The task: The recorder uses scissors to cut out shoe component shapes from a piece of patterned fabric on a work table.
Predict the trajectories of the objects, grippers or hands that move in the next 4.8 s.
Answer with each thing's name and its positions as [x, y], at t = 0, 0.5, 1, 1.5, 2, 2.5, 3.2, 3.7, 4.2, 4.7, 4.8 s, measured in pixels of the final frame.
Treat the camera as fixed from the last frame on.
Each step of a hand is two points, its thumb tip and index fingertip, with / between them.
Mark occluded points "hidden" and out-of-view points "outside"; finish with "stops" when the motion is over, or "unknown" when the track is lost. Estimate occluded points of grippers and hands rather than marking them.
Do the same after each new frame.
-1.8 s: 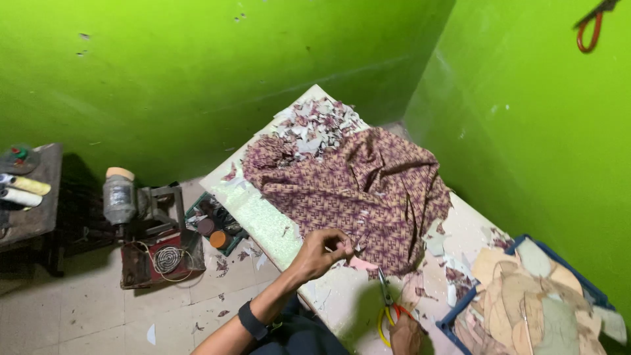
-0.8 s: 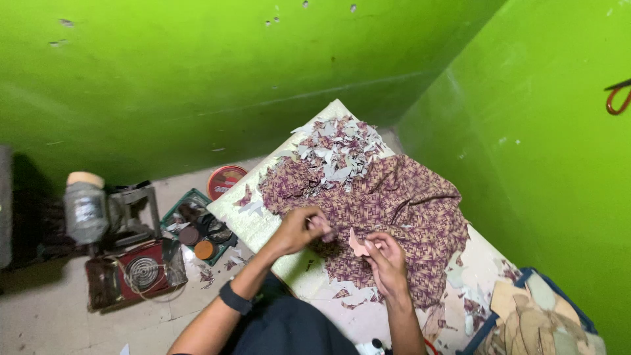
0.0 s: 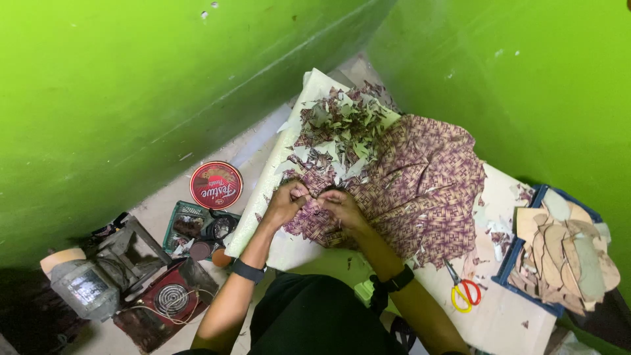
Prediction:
large purple patterned fabric: [414, 189] [414, 189] [414, 189] [414, 189] [402, 202] [457, 212] [451, 212] [445, 220] [432, 208] [439, 216] [442, 213]
small pink template: [315, 201] [361, 231] [420, 271] [486, 306] [496, 320] [516, 331] outside outside outside [571, 354] [562, 354]
left hand: [309, 199]/[307, 196] [341, 221]/[333, 211] [396, 262]/[400, 259] [389, 268]/[382, 267] [352, 247]/[353, 246] [477, 283]/[475, 279] [411, 256]/[416, 253] [388, 267]/[444, 256] [415, 256]/[420, 246] [452, 281]/[456, 285] [458, 283]/[464, 288]
right hand: [320, 203]/[319, 200] [369, 217]/[366, 208] [410, 256]/[412, 237] [466, 290]/[469, 281] [474, 303]/[476, 285] [477, 311]/[479, 302] [503, 320]/[511, 318] [519, 322]/[531, 325] [523, 313]/[532, 310] [529, 328]/[536, 324] [531, 327]/[531, 323]

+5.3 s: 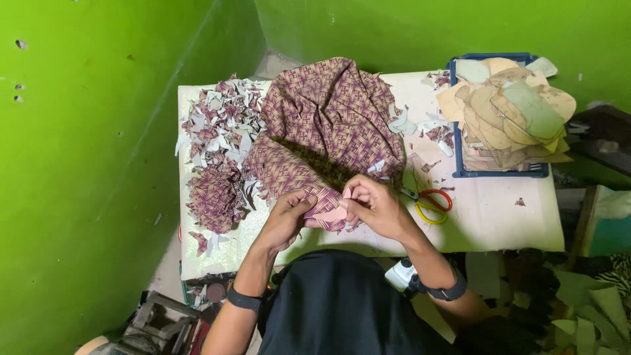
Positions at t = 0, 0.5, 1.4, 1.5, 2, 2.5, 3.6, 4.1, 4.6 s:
large purple patterned fabric: [323, 138] [330, 139] [340, 133] [340, 133] [344, 134] [344, 135] [337, 134] stops
small pink template: [332, 214] [328, 217] [329, 208] [329, 206] [327, 207] [328, 206] [323, 205] stops
left hand: [313, 199]/[314, 208] [312, 198]/[321, 200] [315, 204]/[316, 196] [323, 208]/[319, 195] [324, 214]/[316, 191] [323, 215]/[320, 197] [318, 203]/[313, 185] [312, 200]/[307, 182] [315, 202]/[316, 190]
right hand: [342, 203]/[345, 198] [339, 209]/[345, 201] [340, 202]/[351, 198] [338, 202]/[349, 198] [344, 203]/[344, 194] [336, 210]/[339, 201] [335, 208]/[335, 201] [337, 217]/[349, 180] [344, 207]/[334, 192]

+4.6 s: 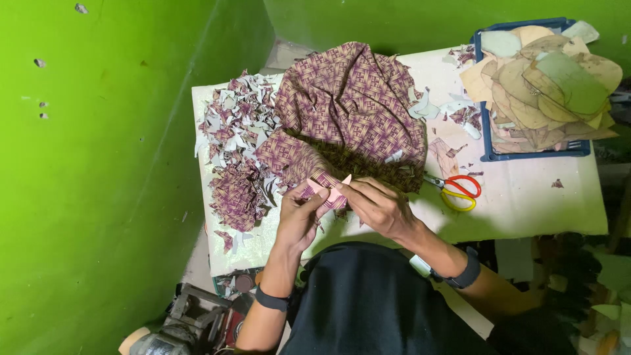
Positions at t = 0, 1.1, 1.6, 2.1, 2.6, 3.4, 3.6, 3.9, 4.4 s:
scissors with red and yellow handles: [450, 187] [450, 187] [450, 187] [450, 187] [450, 187] [450, 187] [450, 187] [450, 187] [430, 179]
large purple patterned fabric: [342, 122] [345, 123] [345, 124] [344, 125] [345, 124] [349, 123] [350, 123] [354, 125] [361, 119]
small pink template: [330, 191] [332, 192] [328, 192] [331, 193] [326, 188] [327, 191] [327, 193] [330, 202] [346, 201]
left hand: [323, 193]/[324, 181] [325, 194]/[327, 185] [328, 193]/[330, 189] [326, 192]/[321, 181] [322, 188]/[318, 186] [326, 196]/[319, 181] [326, 197]/[315, 181] [330, 206]/[315, 189] [347, 205]/[332, 190]
right hand: [352, 197]/[341, 183] [353, 199]/[345, 184] [359, 195]/[335, 183] [351, 197]/[346, 172] [358, 199]/[333, 186] [360, 198]/[343, 187] [356, 211]/[347, 192] [397, 191]/[397, 174] [445, 193]/[442, 178]

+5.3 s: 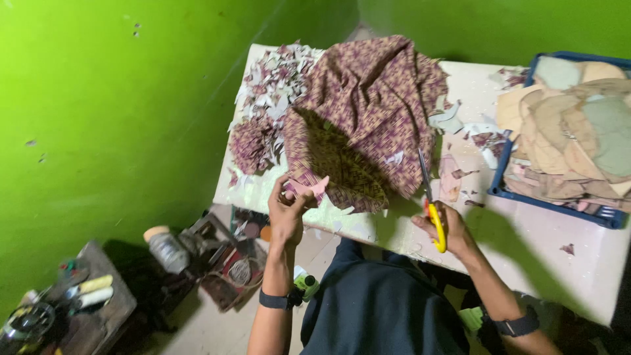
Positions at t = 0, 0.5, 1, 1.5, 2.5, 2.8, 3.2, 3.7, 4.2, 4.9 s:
scissors with red and yellow handles: [431, 204] [349, 222] [300, 201] [284, 202] [293, 205] [293, 203] [296, 196] [292, 199] [293, 212] [302, 241]
large purple patterned fabric: [363, 123] [332, 121] [292, 130] [278, 130] [298, 129] [302, 126] [296, 127] [293, 131] [291, 134] [274, 143]
small pink template: [312, 188] [286, 155] [266, 164] [258, 169] [267, 161] [272, 160] [271, 165] [269, 170] [266, 171] [260, 192]
left hand: [310, 194]/[297, 175] [283, 163]/[264, 146] [263, 170]/[246, 154] [256, 173]/[258, 166] [268, 167]/[268, 166] [274, 167]/[276, 171] [273, 171]/[273, 174] [271, 174]/[273, 174] [267, 176]/[268, 178] [258, 200]/[261, 190]
right hand: [415, 220]/[423, 216] [360, 228]/[350, 236] [305, 206]/[302, 211] [287, 210]/[290, 213] [293, 222]/[296, 212] [293, 221]/[296, 212] [298, 214]/[300, 209] [303, 219]/[299, 218] [296, 227]/[305, 231] [312, 257]/[311, 259]

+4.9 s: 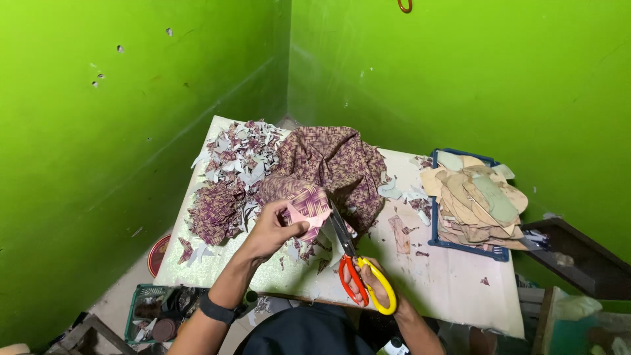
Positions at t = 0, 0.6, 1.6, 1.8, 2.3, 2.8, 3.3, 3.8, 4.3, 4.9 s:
scissors with red and yellow handles: [354, 258] [358, 261] [403, 253] [411, 247] [407, 244] [402, 241] [397, 239] [390, 241] [408, 205] [390, 192]
small pink template: [309, 219] [300, 231] [353, 234] [361, 230] [373, 228] [378, 226] [373, 218] [387, 224] [367, 202] [339, 201]
small cut piece of patterned fabric: hidden hidden hidden hidden hidden hidden hidden hidden [366, 217] [327, 198]
left hand: [308, 225]/[308, 217] [298, 238]/[301, 226] [346, 241]/[342, 233] [351, 237]/[349, 228] [368, 236]/[370, 223] [378, 233]/[372, 223] [370, 223]/[355, 200] [387, 230]/[384, 213] [368, 207]/[360, 172] [335, 210]/[328, 166]
right hand: [370, 268]/[350, 281] [362, 272]/[353, 272] [421, 279]/[400, 263] [436, 270]/[405, 258] [436, 258]/[406, 252] [429, 252]/[399, 250] [414, 246]/[389, 252] [407, 246]/[384, 254] [391, 222]/[398, 220] [353, 208]/[365, 197]

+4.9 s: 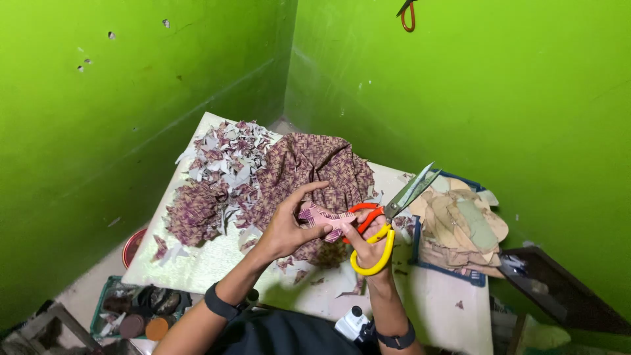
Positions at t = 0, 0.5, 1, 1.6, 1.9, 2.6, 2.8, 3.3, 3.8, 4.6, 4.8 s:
scissors with red and yellow handles: [385, 217] [315, 226] [316, 239] [318, 234] [348, 241] [355, 230] [338, 233] [287, 244] [272, 243] [271, 247] [274, 249]
small pink template: [333, 221] [277, 235] [276, 238] [278, 229] [302, 206] [353, 160] [331, 160] [268, 163] [250, 172] [242, 174] [243, 176]
small cut piece of patterned fabric: [321, 217] [270, 239] [281, 236] [284, 221] [310, 204] [361, 150] [340, 149] [275, 152] [258, 158] [251, 159] [252, 159]
left hand: [328, 231]/[327, 186] [271, 237]/[274, 233] [275, 242]/[277, 239] [277, 231]/[283, 224] [306, 218]/[310, 205] [358, 173]/[361, 156] [338, 171]/[338, 157] [273, 177]/[271, 158] [254, 185]/[255, 162] [249, 190]/[248, 170] [251, 191]/[252, 168]
right hand: [346, 228]/[360, 219] [288, 231]/[303, 225] [288, 238]/[302, 234] [289, 232]/[307, 227] [323, 238]/[335, 238] [346, 245]/[338, 228] [329, 251]/[328, 228] [271, 265]/[280, 234] [251, 269]/[267, 239] [246, 265]/[265, 250] [249, 259]/[265, 255]

